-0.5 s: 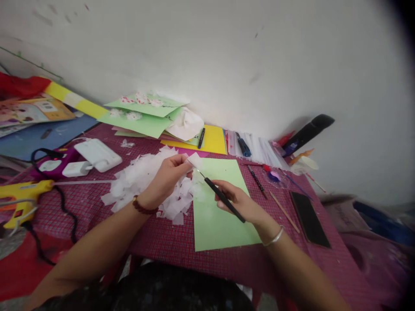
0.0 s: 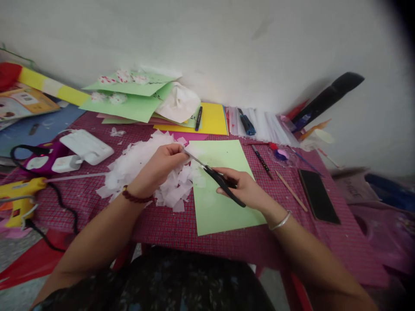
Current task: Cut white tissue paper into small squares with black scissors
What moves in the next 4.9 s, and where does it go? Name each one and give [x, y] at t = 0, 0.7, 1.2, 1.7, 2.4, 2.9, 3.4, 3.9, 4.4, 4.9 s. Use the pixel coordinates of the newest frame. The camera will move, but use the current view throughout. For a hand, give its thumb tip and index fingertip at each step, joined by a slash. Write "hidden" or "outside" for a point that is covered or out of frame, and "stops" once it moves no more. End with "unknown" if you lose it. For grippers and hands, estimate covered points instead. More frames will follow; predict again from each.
black-handled scissors: [215, 176] [221, 175] [219, 176] [222, 174] [218, 179] [219, 175] [214, 184] [215, 182] [225, 169] [235, 159]
white tissue paper strip: [183, 145] [185, 139] [192, 155] [191, 151] [189, 156] [190, 158] [188, 162] [188, 165] hidden hidden
left hand: [192, 157]/[187, 162] [183, 146]/[176, 149] [195, 155]/[189, 161] [191, 157]/[184, 156] [194, 158]/[187, 158] [192, 165]/[189, 169] [191, 169]/[188, 171] [191, 171]/[191, 171] [183, 156]/[188, 148] [190, 159]/[192, 159]
right hand: [214, 191]/[208, 171] [229, 192]/[216, 186] [225, 189]/[211, 181] [227, 185]/[213, 179] [221, 191]/[213, 187] [222, 187]/[214, 184] [216, 200]/[211, 190] [214, 196]/[211, 187] [231, 183]/[223, 177] [240, 170]/[240, 158]

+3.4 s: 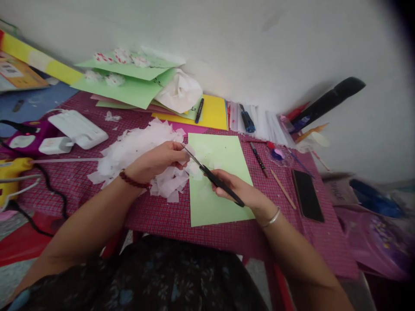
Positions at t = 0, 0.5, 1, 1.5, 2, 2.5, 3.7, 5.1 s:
black-handled scissors: [211, 176] [212, 175] [223, 163] [232, 154] [230, 152] stops
left hand: [189, 160]/[186, 162] [188, 162]/[188, 162] [182, 147]/[187, 139] [189, 151]/[190, 150] [181, 142]/[183, 143] [181, 141]/[185, 143] [176, 135]/[178, 140] [183, 148]/[186, 152]
right hand: [213, 192]/[207, 182] [211, 189]/[208, 180] [228, 177]/[220, 171] [237, 165]/[238, 154] [224, 168]/[217, 156] [218, 149]/[218, 143] [210, 178]/[203, 178] unknown

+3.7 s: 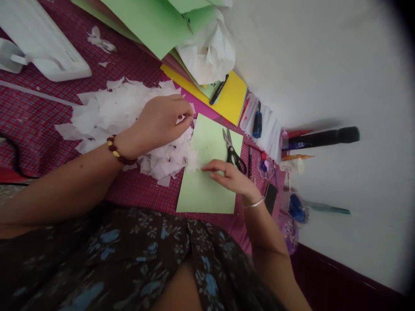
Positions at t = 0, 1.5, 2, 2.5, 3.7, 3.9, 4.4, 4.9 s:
light green paper sheet: [210, 168] [210, 168] [210, 168] [210, 168] [222, 179] stops
left hand: [191, 118]/[190, 122] [195, 138]/[195, 142] [194, 209]/[200, 205] [197, 197]/[199, 196] [196, 188]/[199, 186] [195, 179]/[200, 171] [208, 170]/[209, 172] [203, 142]/[205, 139]

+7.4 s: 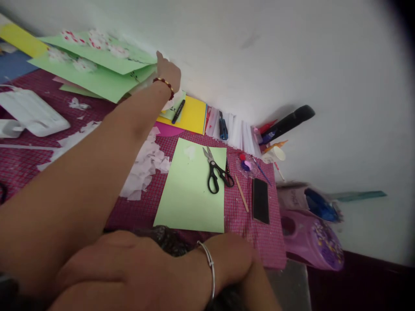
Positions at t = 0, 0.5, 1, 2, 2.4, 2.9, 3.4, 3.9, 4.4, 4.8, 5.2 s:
left hand: [177, 80]/[171, 73] [191, 78]/[191, 53] [194, 145]/[195, 139] [184, 156]/[187, 161] [174, 145]/[175, 150] [194, 145]/[198, 148] [171, 139]/[172, 143] [179, 141]/[179, 142] [194, 145]/[199, 148] [189, 141]/[189, 143] [162, 153]/[168, 151]

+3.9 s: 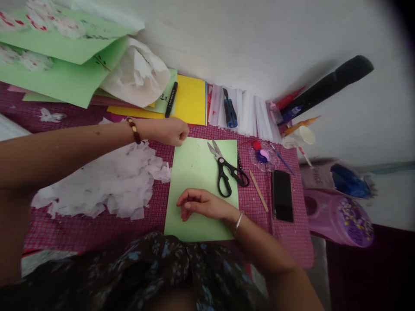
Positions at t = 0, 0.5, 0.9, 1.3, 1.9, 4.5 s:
left hand: [177, 141]/[178, 142] [197, 142]/[203, 144] [190, 139]/[190, 142] [159, 163]/[166, 157] [152, 168]/[152, 176] [155, 234]/[164, 238]
right hand: [184, 206]/[179, 206] [184, 207]/[179, 207] [185, 207]/[179, 207] [183, 207]/[179, 208] [176, 217]/[168, 211] [225, 180]/[223, 164]

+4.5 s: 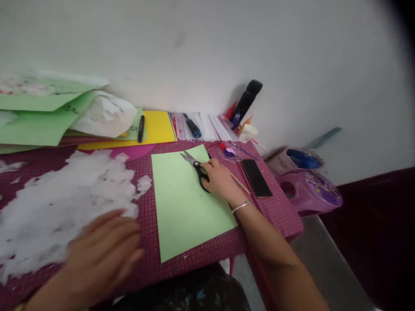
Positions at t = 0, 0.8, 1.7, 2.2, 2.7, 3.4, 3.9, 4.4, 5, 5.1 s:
black-handled scissors: [198, 168] [168, 137] [168, 137] [168, 137] [168, 137] [166, 138] [172, 132] [169, 126] [171, 132] [171, 132]
black patterned pen: hidden hidden [213, 162] [222, 160] [213, 170] hidden hidden hidden [213, 158] [213, 158]
left hand: [147, 248]/[158, 247] [198, 256]/[207, 232] [191, 251]/[206, 233] [195, 253]/[206, 234] [198, 254]/[205, 235] [196, 250]/[202, 235] [185, 235]/[180, 242] [178, 224]/[176, 231] [191, 267]/[180, 271] [191, 275]/[182, 282]
right hand: [205, 178]/[200, 166] [196, 149]/[193, 142] [217, 150]/[212, 142] [222, 165]/[217, 157] [213, 171]/[209, 169] [172, 146]/[171, 138] [175, 138]/[177, 133] [173, 130]/[174, 121] [206, 183]/[199, 178] [207, 180]/[201, 176]

